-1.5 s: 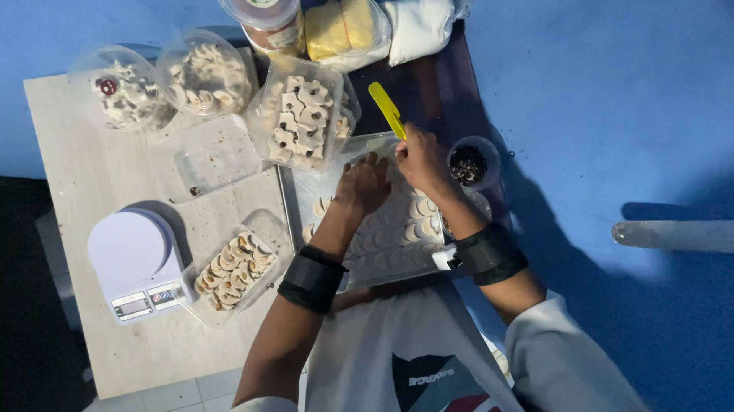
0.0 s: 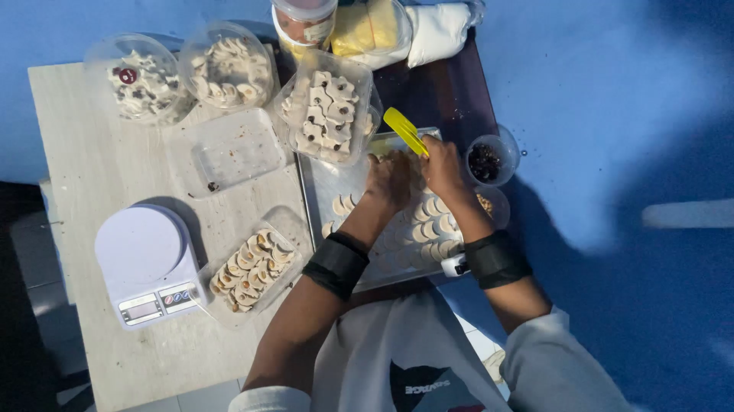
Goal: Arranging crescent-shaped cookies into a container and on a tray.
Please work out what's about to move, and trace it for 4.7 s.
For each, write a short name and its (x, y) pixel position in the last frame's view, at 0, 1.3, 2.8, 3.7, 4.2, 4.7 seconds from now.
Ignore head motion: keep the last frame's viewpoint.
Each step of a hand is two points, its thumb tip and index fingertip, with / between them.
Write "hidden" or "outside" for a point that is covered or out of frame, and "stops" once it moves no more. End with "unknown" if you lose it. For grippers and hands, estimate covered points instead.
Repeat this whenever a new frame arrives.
yellow plastic spatula: (406, 132) (434, 165) (366, 264) (297, 280) (297, 276) (296, 281)
pale crescent cookie: hidden (414, 158) (340, 265) hidden hidden hidden
left hand: (405, 183)/(402, 155) (412, 193)/(407, 154) (355, 299)/(338, 266) (301, 323)/(276, 285) (296, 312)/(266, 278) (292, 314)/(263, 277)
right hand: (424, 152)/(422, 147) (446, 169)/(451, 167) (383, 264)/(388, 252) (307, 283)/(317, 269) (308, 280)/(318, 265) (311, 286)/(318, 266)

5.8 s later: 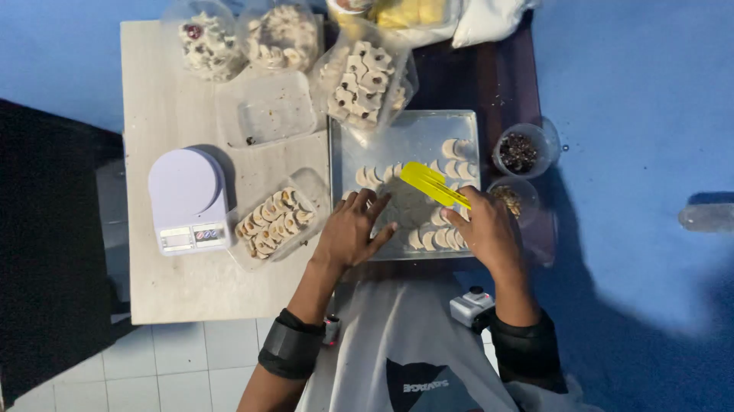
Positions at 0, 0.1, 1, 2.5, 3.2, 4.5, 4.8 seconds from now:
yellow plastic spatula: (431, 184) (458, 184) (468, 177) (420, 122) (439, 123) (446, 176) (448, 176)
left hand: (393, 226)/(387, 194) (411, 224)/(412, 194) (478, 229)/(490, 202) (438, 173)/(445, 146) (428, 176)/(438, 148) (444, 152)/(456, 134) (445, 154)/(457, 134)
right hand: (444, 212)/(458, 197) (478, 206)/(484, 194) (491, 199)/(491, 193) (451, 140)/(449, 138) (454, 148)/(464, 128) (447, 210)/(454, 194) (449, 211)/(458, 191)

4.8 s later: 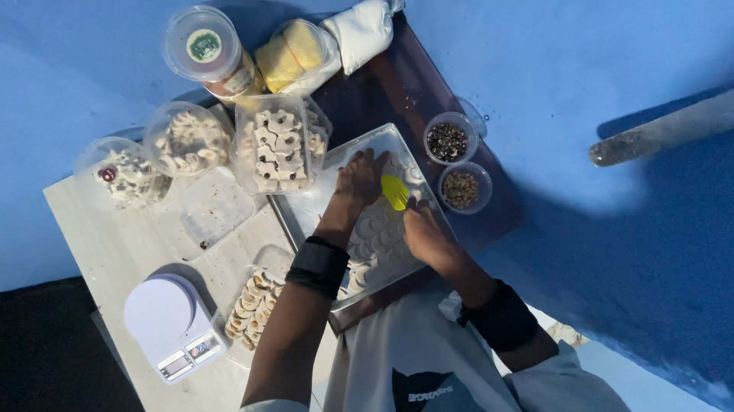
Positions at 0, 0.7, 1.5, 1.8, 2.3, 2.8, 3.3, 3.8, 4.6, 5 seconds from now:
yellow plastic spatula: (396, 193) (394, 179) (322, 229) (268, 289) (252, 308) (244, 302) (248, 312) (268, 300) (456, 157) (428, 162)
pale crescent cookie: hidden hidden (305, 218) (247, 285) (231, 313) (223, 305) hidden hidden hidden hidden
left hand: (383, 177)/(386, 153) (381, 175)/(382, 154) (283, 270)/(286, 238) (222, 339)/(211, 311) (249, 353)/(216, 328) (254, 334)/(224, 307) (254, 330)/(229, 310) (257, 321)/(238, 298) (422, 233)/(427, 208) (431, 227)/(435, 206)
right hand: (410, 225)/(411, 204) (408, 214)/(406, 206) (352, 242)/(342, 222) (303, 298)/(288, 276) (289, 311)/(268, 291) (281, 307)/(261, 289) (290, 317)/(267, 299) (308, 303)/(289, 283) (471, 191)/(478, 171) (453, 202)/(457, 169)

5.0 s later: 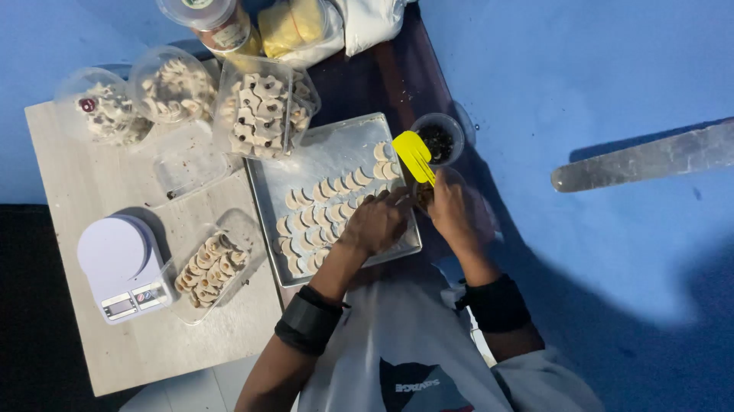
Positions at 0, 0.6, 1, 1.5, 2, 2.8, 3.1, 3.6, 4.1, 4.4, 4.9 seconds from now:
yellow plastic spatula: (415, 158) (412, 154) (417, 153) (377, 116) (362, 123) (358, 126) (356, 127) (364, 136) (378, 174) (384, 177) (386, 172)
left hand: (402, 220)/(410, 200) (375, 209)/(385, 182) (370, 198)/(377, 176) (364, 184)/(357, 161) (368, 181)/(363, 160) (373, 184)/(370, 153) (375, 190)/(368, 153) (367, 189)/(359, 155) (353, 176)/(356, 162) (349, 182)/(352, 164) (347, 179)/(353, 160)
right hand: (433, 201)/(442, 169) (418, 183)/(428, 166) (424, 186)/(432, 171) (383, 156)/(391, 145) (384, 150)/(374, 137) (388, 148)/(377, 142) (383, 145)/(378, 146) (378, 159)/(381, 137) (391, 195)/(392, 188) (402, 200)/(399, 192) (402, 194)/(400, 187)

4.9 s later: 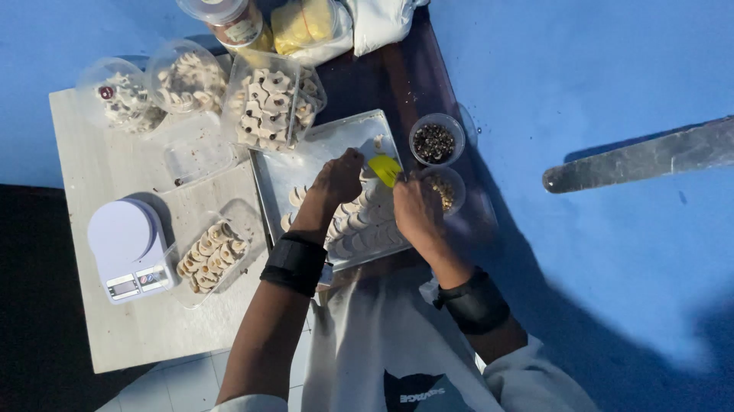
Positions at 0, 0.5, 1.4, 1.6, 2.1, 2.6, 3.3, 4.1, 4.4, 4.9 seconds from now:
yellow plastic spatula: (388, 172) (385, 164) (364, 154) (341, 166) (211, 231) (209, 266) (218, 275) (266, 242) (348, 215) (448, 209)
pale crescent cookie: (378, 144) (378, 144) (352, 138) (323, 151) (175, 226) (171, 270) hidden hidden hidden hidden
left hand: (350, 178)/(358, 160) (355, 181)/(357, 164) (343, 185)/(350, 166) (306, 199)/(314, 173) (156, 262)/(154, 238) (190, 295)/(182, 263) (211, 296)/(206, 260) (230, 271)/(233, 245) (310, 248)/(317, 219) (396, 227)/(409, 203)
right hand: (402, 195)/(401, 187) (397, 189)/(396, 179) (374, 197)/(379, 158) (355, 193)/(358, 170) (238, 254)/(230, 230) (236, 288)/(229, 261) (243, 292)/(236, 270) (289, 264)/(289, 238) (368, 244)/(367, 216) (460, 242)/(463, 220)

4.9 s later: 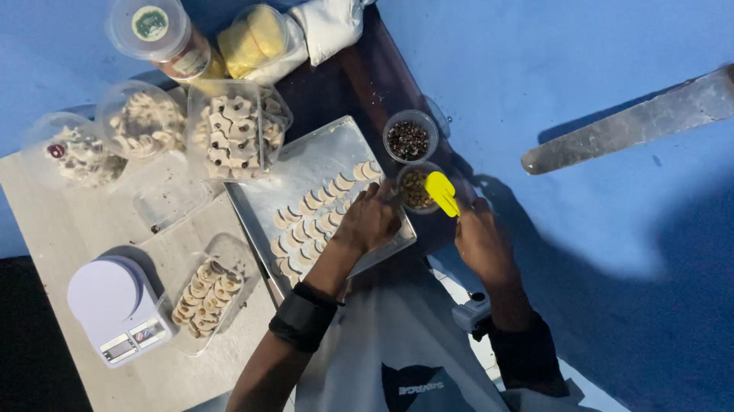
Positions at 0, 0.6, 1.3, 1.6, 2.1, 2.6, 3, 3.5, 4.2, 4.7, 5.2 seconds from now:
yellow plastic spatula: (443, 193) (422, 193) (419, 195) (421, 192) (422, 193) (423, 193) (400, 189) (310, 216) (307, 213) (312, 213) (291, 225)
left hand: (394, 221)/(402, 194) (394, 220)/(397, 183) (390, 219)/(394, 183) (389, 215)/(392, 176) (395, 215)/(400, 180) (396, 214)/(401, 176) (374, 217)/(372, 172) (303, 250)/(282, 212) (297, 247)/(282, 216) (300, 249)/(282, 216) (283, 246)/(271, 235)
right hand: (461, 224)/(460, 202) (438, 221)/(437, 196) (435, 222)/(435, 200) (437, 219)/(437, 197) (436, 220)/(438, 199) (437, 219)/(439, 199) (416, 217)/(414, 194) (336, 230)/(327, 211) (333, 227)/(322, 205) (338, 226)/(327, 207) (322, 242)/(308, 223)

